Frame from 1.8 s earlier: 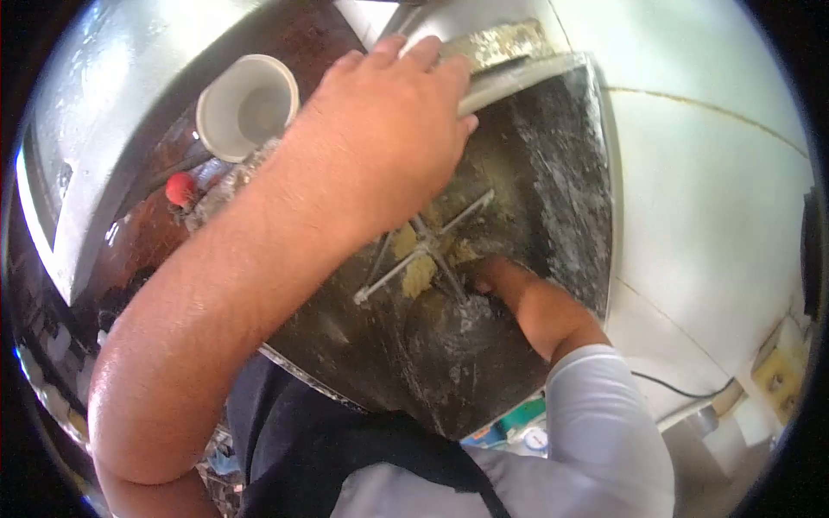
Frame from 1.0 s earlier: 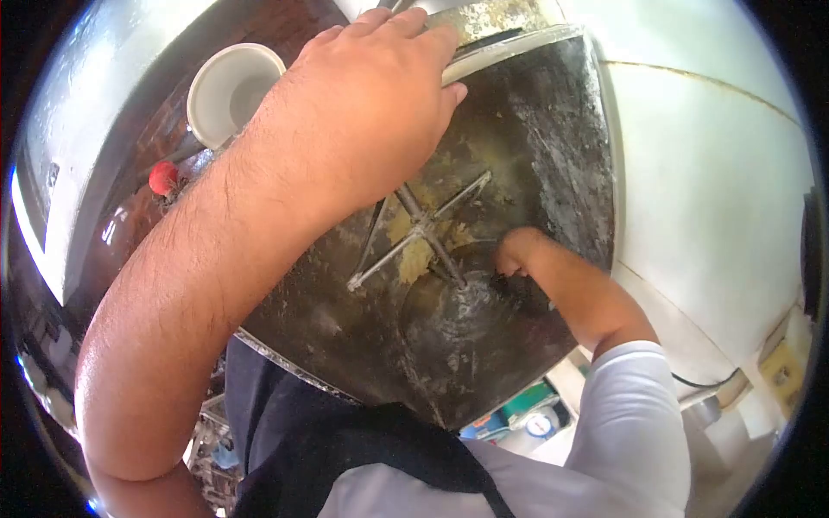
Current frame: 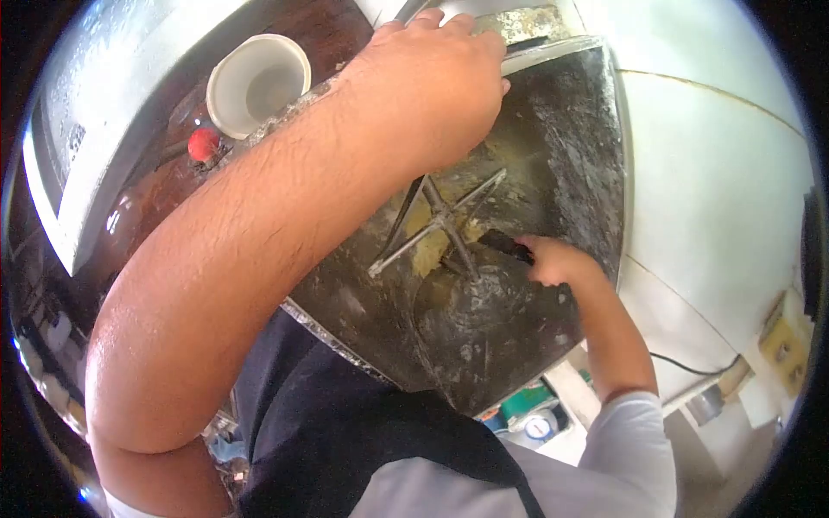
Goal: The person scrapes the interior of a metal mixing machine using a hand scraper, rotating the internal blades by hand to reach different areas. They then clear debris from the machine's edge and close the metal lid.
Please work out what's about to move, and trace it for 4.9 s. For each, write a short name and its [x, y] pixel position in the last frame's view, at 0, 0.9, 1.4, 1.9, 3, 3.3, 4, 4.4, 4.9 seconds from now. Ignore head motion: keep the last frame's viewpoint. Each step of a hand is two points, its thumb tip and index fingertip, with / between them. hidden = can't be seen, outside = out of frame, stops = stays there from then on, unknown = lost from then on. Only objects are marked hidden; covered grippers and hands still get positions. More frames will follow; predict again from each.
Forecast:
black-handled metal scraper: [510, 247] [474, 284] [455, 302] [459, 284] [446, 304] [446, 298] [477, 271] [494, 255] [504, 252]
left hand: [501, 77]/[494, 42] [476, 84]/[475, 50] [464, 92]/[479, 57] [466, 94]/[476, 62] [497, 81]/[478, 54] [494, 88]/[478, 60] [492, 75]/[486, 34] [500, 76]/[493, 32] [500, 74]/[488, 30]
right hand: [532, 277]/[526, 260] [441, 311]/[446, 298] [450, 324]/[456, 317] [446, 307]/[456, 303] [454, 325]/[460, 322] [455, 319]/[461, 315] [539, 281]/[541, 274] [506, 269]/[504, 259] [499, 280]/[508, 256]

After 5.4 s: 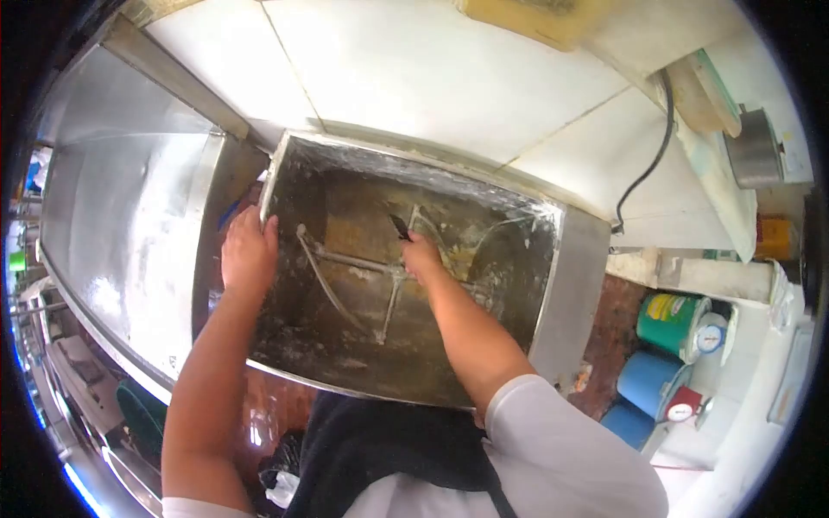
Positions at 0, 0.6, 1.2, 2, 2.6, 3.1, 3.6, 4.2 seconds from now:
black-handled metal scraper: [403, 231] [419, 246] [427, 242] [435, 230] [414, 224] [427, 243] [445, 244] [437, 218]
right hand: [400, 240]/[407, 231] [417, 253]/[426, 238] [421, 249]/[426, 240] [444, 252]/[438, 227] [419, 245]/[416, 236] [424, 257]/[430, 246] [448, 261]/[448, 258] [446, 216]/[446, 225]

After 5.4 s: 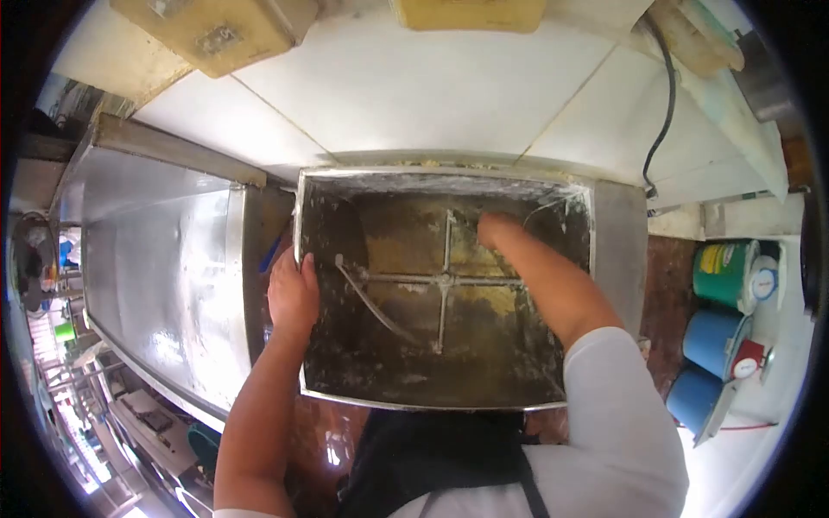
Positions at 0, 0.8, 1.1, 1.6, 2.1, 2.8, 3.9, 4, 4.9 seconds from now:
black-handled metal scraper: hidden [476, 313] [474, 304] [472, 305] [452, 279] [472, 289] [468, 293] [473, 304] [442, 258]
right hand: [486, 230]/[493, 229] [484, 313]/[491, 327] [482, 307]/[483, 316] [479, 305]/[476, 317] [459, 273]/[453, 289] [484, 297]/[493, 289] [485, 300]/[476, 284] [481, 312]/[474, 294] [442, 270]/[445, 247]

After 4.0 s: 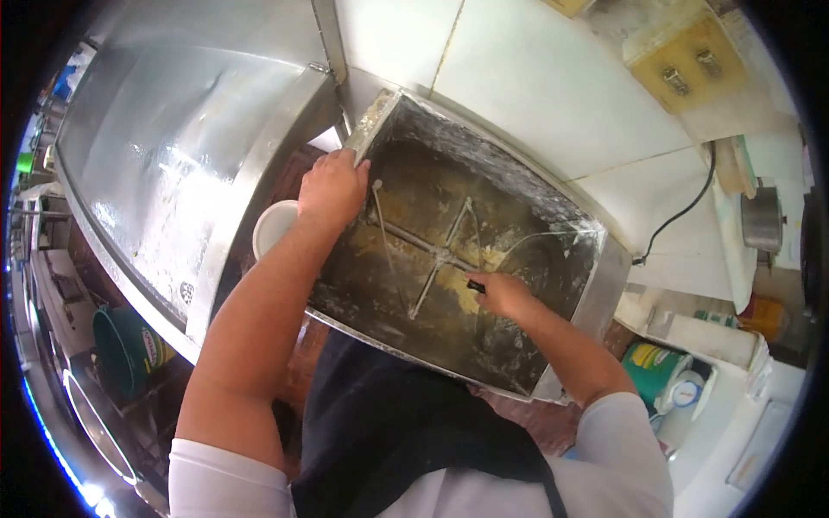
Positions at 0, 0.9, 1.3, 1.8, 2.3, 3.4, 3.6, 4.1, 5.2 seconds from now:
black-handled metal scraper: [470, 284] [468, 230] [443, 307] [482, 287] [457, 274] hidden hidden [409, 230] [396, 225]
right hand: [477, 293]/[472, 276] [465, 240]/[472, 223] [441, 308]/[440, 307] [488, 306]/[493, 284] [463, 286]/[466, 263] [410, 214]/[406, 211] [427, 218]/[423, 214] [417, 253]/[413, 227] [405, 247]/[399, 234]

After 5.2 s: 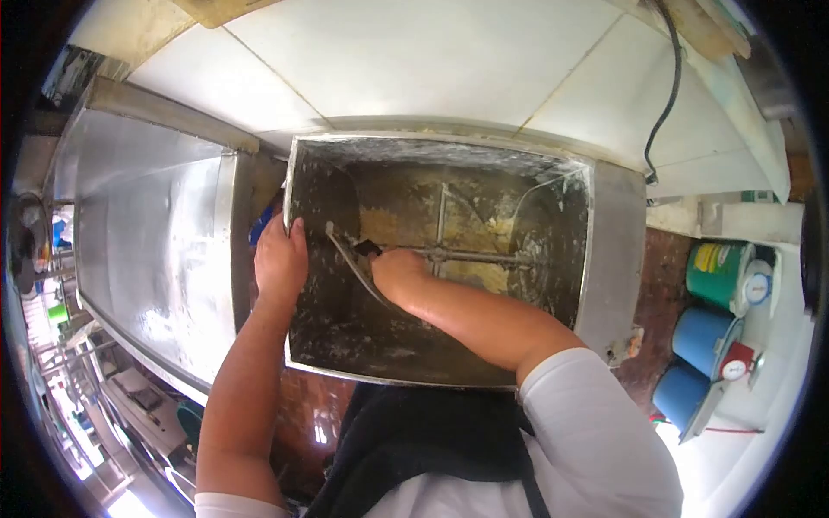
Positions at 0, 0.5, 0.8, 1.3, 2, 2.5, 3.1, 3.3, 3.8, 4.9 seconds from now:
black-handled metal scraper: [370, 250] [379, 246] [371, 243] [376, 239] [368, 261] [368, 227] [398, 234] [424, 291] [515, 322] [549, 199]
left hand: [296, 217]/[286, 221] [298, 219]/[287, 221] [298, 221]/[289, 223] [297, 221]/[284, 223] [294, 221]/[286, 224] [293, 221]/[285, 224] [297, 218]/[287, 215] [297, 218]/[286, 221] [321, 391]/[298, 370] [338, 381]/[335, 376]
right hand: [386, 268]/[379, 256] [402, 257]/[397, 254] [391, 258]/[382, 255] [395, 252]/[393, 251] [390, 258]/[388, 252] [372, 227]/[372, 222] [402, 249]/[406, 224] [438, 317]/[436, 278] [508, 337]/[525, 297] [556, 214]/[559, 188]

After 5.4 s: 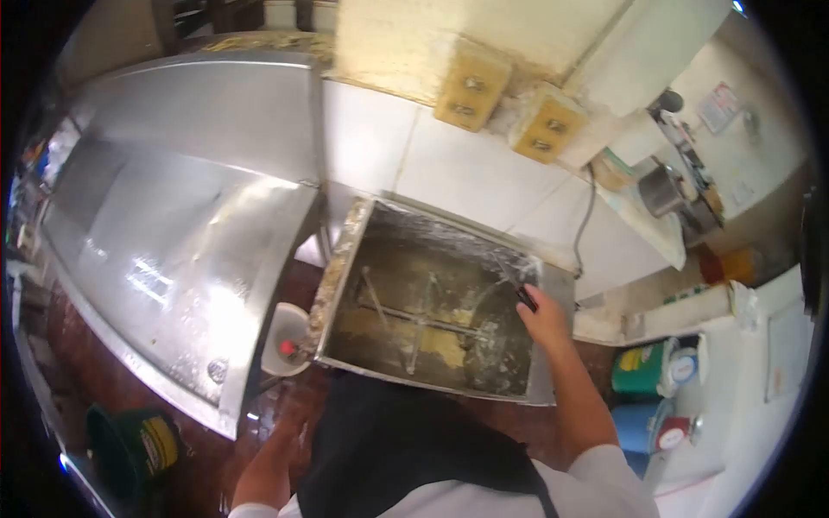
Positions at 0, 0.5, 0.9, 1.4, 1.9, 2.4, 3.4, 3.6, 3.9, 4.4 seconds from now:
black-handled metal scraper: [522, 293] [471, 348] [478, 348] [482, 348] [484, 350] [440, 419] [456, 478] [453, 470] [446, 463] [443, 451]
metal mixer tub with blades: [425, 308] [425, 308] [425, 308] [425, 308] [429, 312] [429, 345] [427, 357] [419, 355] [418, 359] [425, 368]
left hand: [300, 411]/[306, 400] [286, 378]/[290, 388] [324, 368]/[283, 334] [317, 353]/[301, 321] [411, 399]/[394, 373] [388, 435]/[377, 404] [386, 390]/[390, 365] [378, 412]/[383, 390] [376, 429]/[377, 404] [272, 339]/[282, 333]
right hand: [521, 303]/[528, 284] [478, 372]/[482, 353] [480, 370]/[486, 351] [476, 352]/[487, 341] [481, 358]/[493, 350] [439, 435]/[449, 420] [455, 496]/[466, 481] [451, 487]/[463, 472] [447, 482]/[459, 466] [448, 471]/[462, 468]

